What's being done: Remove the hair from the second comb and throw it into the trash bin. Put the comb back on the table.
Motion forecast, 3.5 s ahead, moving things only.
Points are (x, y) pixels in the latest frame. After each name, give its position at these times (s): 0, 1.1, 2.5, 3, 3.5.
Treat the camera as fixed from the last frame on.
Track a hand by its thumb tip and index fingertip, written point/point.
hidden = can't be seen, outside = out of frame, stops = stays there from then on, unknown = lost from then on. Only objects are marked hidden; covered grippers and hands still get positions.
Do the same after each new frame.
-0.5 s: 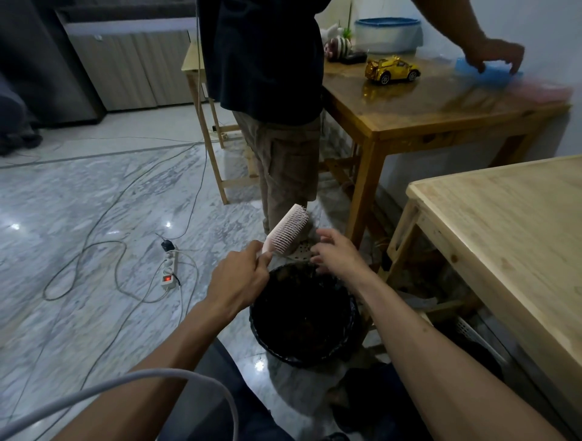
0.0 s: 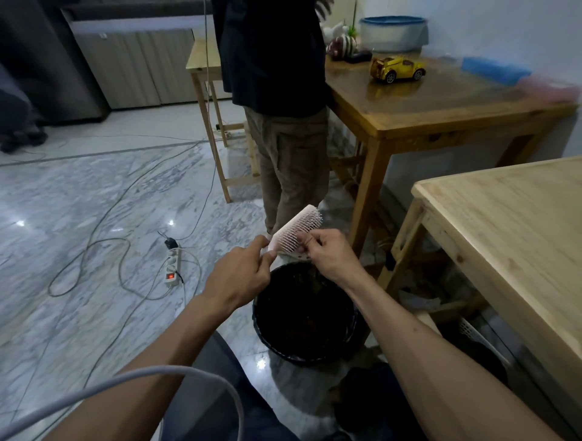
pale pink comb: (291, 232) (287, 233) (358, 172) outside outside
left hand: (272, 248)/(269, 245) (271, 251)/(267, 254) (343, 212)/(338, 202) (569, 221)/(550, 202) outside
right hand: (296, 232)/(299, 252) (295, 230)/(296, 243) (367, 162)/(369, 171) outside outside

